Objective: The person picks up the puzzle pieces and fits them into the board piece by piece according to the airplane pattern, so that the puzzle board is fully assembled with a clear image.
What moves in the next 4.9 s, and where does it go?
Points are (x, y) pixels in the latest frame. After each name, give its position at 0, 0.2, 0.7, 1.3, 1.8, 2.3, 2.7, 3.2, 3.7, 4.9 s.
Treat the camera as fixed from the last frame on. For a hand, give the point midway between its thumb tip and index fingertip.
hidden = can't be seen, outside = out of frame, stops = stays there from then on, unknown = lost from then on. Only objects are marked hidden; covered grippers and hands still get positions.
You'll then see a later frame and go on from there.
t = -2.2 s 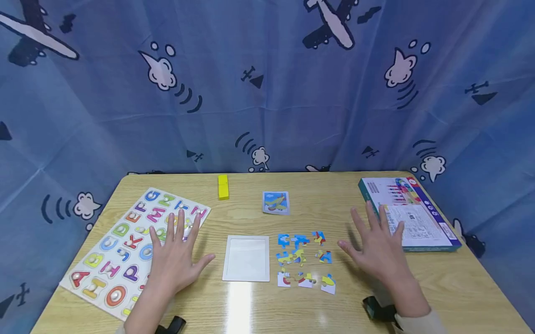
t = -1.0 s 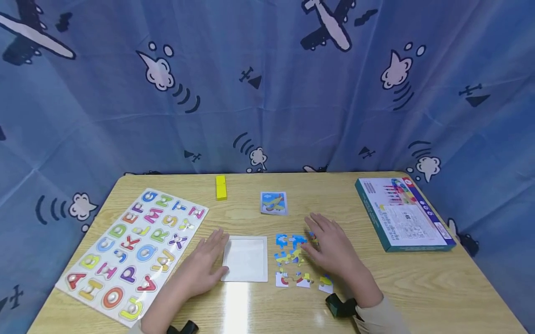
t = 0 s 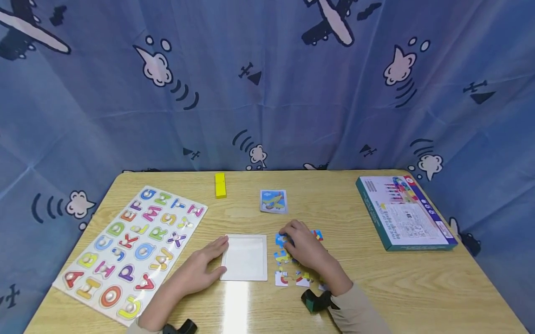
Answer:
blue puzzle piece with cloud: (280, 239) (280, 240) (271, 240) (243, 244) (233, 245) stops
right hand: (290, 237) (290, 236) (280, 239) (253, 240) (244, 241) (242, 241) (241, 240) (245, 240) (273, 234) (305, 237)

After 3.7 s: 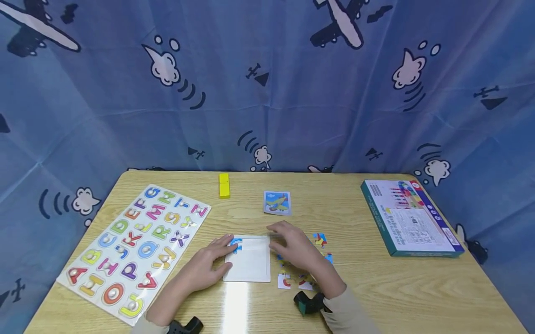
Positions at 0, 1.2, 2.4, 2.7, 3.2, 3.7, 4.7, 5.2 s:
blue sky puzzle piece: hidden (300, 240) (271, 242) (257, 243) (247, 244) stops
right hand: (277, 236) (308, 240) (278, 241) (264, 241) (256, 242) (256, 243) (256, 243) (266, 237)

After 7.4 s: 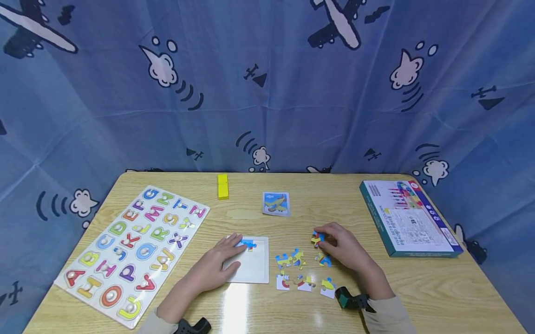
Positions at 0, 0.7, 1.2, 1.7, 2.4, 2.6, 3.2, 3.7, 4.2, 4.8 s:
blue, red and yellow puzzle piece: (318, 238) (286, 243) (263, 246) stops
right hand: (325, 235) (294, 239) (270, 243) (265, 244) (265, 246) (265, 246) (265, 245) (282, 244) (292, 259) (289, 252)

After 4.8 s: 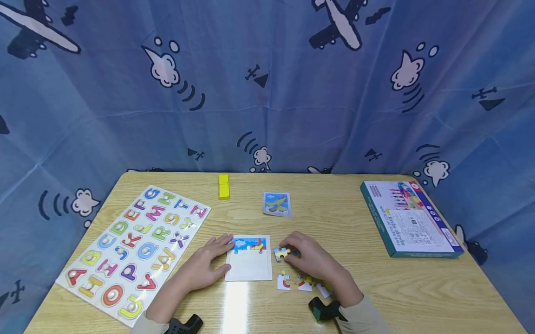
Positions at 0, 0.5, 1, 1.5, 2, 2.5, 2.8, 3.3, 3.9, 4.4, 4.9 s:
blue and yellow puzzle piece: (282, 253) (262, 255) (243, 257) (237, 256) stops
right hand: (290, 252) (272, 253) (253, 254) (246, 256) (246, 255) (247, 255) (246, 255) (252, 253) (291, 247) (308, 255) (307, 258)

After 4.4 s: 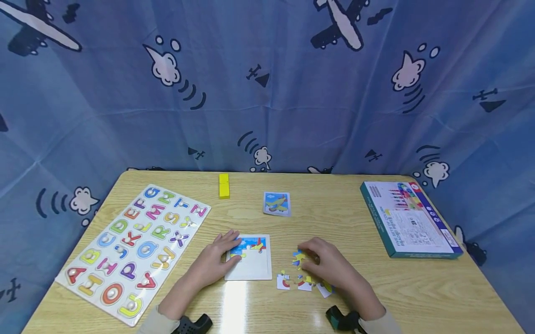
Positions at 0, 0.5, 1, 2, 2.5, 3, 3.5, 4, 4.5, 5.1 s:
mostly yellow puzzle piece: (299, 257) (299, 258) (297, 257) (263, 257) (248, 258) stops
right hand: (308, 255) (307, 258) (306, 254) (272, 254) (258, 254) (256, 253) (255, 256) (256, 255) (261, 252) (298, 243)

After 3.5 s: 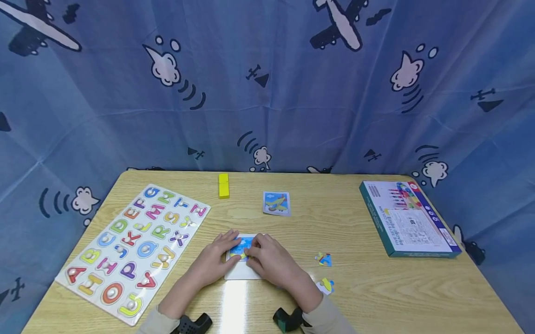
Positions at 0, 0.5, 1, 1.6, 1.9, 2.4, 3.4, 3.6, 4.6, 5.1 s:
blue puzzle piece with yellow stripe: (324, 259) (324, 259) (324, 259) (324, 259) (324, 259) (325, 259) (322, 256) (316, 255) (266, 254) (260, 254)
right hand: (255, 256) (255, 255) (260, 251) (298, 242) (322, 247) (333, 257) (329, 255) (325, 254) (275, 251) (267, 252)

